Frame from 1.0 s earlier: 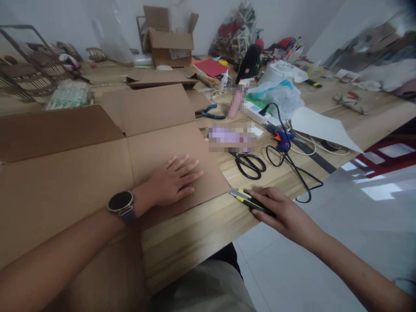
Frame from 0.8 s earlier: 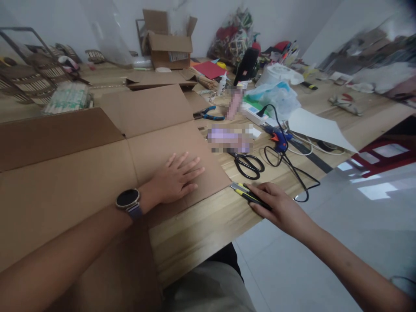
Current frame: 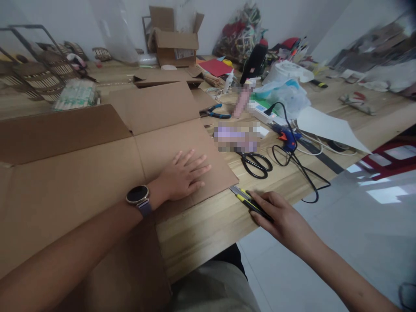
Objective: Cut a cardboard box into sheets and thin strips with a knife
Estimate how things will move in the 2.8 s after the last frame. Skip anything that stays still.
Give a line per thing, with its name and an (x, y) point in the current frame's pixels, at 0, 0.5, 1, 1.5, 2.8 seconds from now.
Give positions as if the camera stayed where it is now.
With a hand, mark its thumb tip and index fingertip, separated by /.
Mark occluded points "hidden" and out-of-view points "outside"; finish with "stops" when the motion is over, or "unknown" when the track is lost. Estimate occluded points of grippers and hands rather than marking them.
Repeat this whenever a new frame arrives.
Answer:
yellow and black utility knife: (250, 203) (248, 202) (226, 211) (211, 219) (187, 237)
large flattened cardboard box: (114, 175) (111, 179) (109, 181) (106, 181) (112, 186)
left hand: (204, 184)/(210, 168) (170, 183)/(179, 168) stops
right hand: (252, 210)/(243, 190) (251, 213)/(244, 193) (233, 223)/(225, 201) (219, 233)/(211, 209) (195, 247)/(186, 223)

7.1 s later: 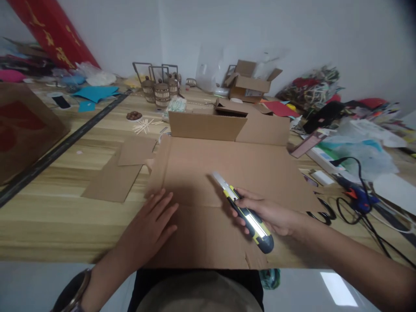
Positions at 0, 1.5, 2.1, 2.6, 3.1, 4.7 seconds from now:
yellow and black utility knife: (247, 217) (200, 204) (237, 194) (256, 200) (272, 202) (271, 214)
left hand: (174, 225)/(177, 207) (191, 218)/(184, 185) (191, 219)/(189, 189) (189, 221)/(189, 190) stops
right hand: (231, 205)/(228, 200) (198, 204)/(195, 204) (200, 205)/(194, 208) (218, 206)/(208, 209) (236, 204)/(221, 210) (268, 211)/(273, 217)

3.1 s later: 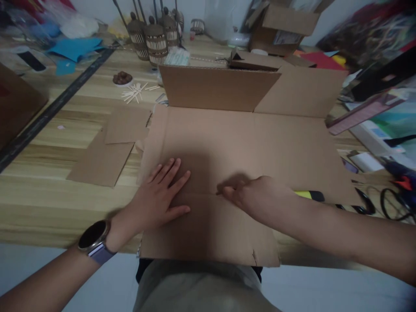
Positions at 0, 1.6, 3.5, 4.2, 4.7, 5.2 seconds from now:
yellow and black utility knife: (300, 195) (290, 205) (238, 181) (237, 178) (243, 180) (251, 183)
left hand: (188, 207)/(189, 173) (187, 206)/(188, 173) (180, 209)/(169, 167) stops
right hand: (248, 193)/(228, 196) (288, 202)/(293, 208) (184, 190)/(181, 189) (181, 192)/(177, 188) (188, 192)/(183, 190) (197, 189)/(194, 191)

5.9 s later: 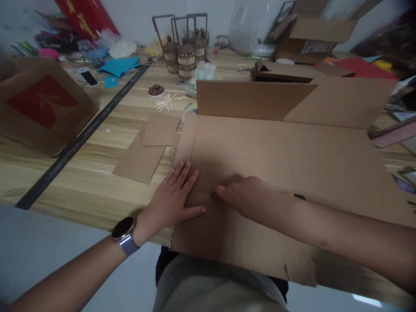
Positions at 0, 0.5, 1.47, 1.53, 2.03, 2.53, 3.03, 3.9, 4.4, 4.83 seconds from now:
yellow and black utility knife: (296, 197) (325, 208) (213, 193) (206, 191) (196, 190) (194, 190) (220, 192) (282, 196) (193, 189) (191, 190)
right hand: (236, 194)/(227, 197) (254, 198)/(240, 199) (222, 195)/(224, 195) (217, 194)/(218, 193) (207, 192)/(205, 191) (205, 194)/(203, 190) (202, 196)/(200, 190) (227, 193)/(223, 196) (201, 193)/(202, 190) (200, 194)/(201, 190)

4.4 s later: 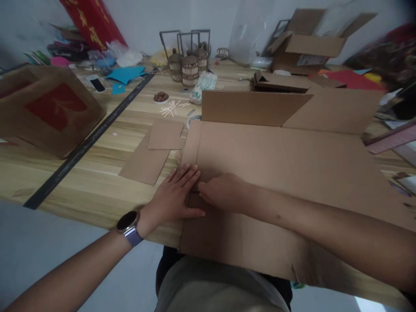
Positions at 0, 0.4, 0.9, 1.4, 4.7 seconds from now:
yellow and black utility knife: (197, 192) (195, 192) (257, 188) (315, 198) outside
large flattened cardboard box: (263, 175) (263, 175) (262, 174) (265, 173) (287, 170)
right hand: (205, 195)/(206, 193) (204, 196)/(204, 193) (204, 197)/(202, 193) (258, 194)/(243, 197) outside

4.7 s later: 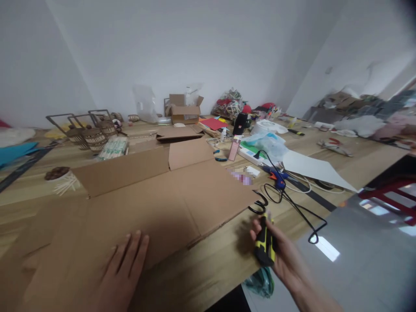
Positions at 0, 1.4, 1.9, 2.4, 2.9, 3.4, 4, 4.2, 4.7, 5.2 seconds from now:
yellow and black utility knife: (265, 240) (203, 254) (204, 254) (264, 252) (246, 249) (240, 249) (240, 255) (245, 253) (221, 248) (243, 235)
large flattened cardboard box: (150, 212) (149, 213) (149, 213) (149, 213) (155, 211) (156, 210) (158, 212) (157, 212) (143, 208) (148, 211)
right hand: (268, 216)/(267, 215) (202, 264)/(196, 232) (192, 269)/(191, 245) (276, 274)/(257, 244) (254, 259)/(238, 237) (247, 260)/(234, 238) (253, 267)/(233, 244) (257, 265)/(238, 242) (241, 260)/(220, 239) (247, 243)/(234, 224)

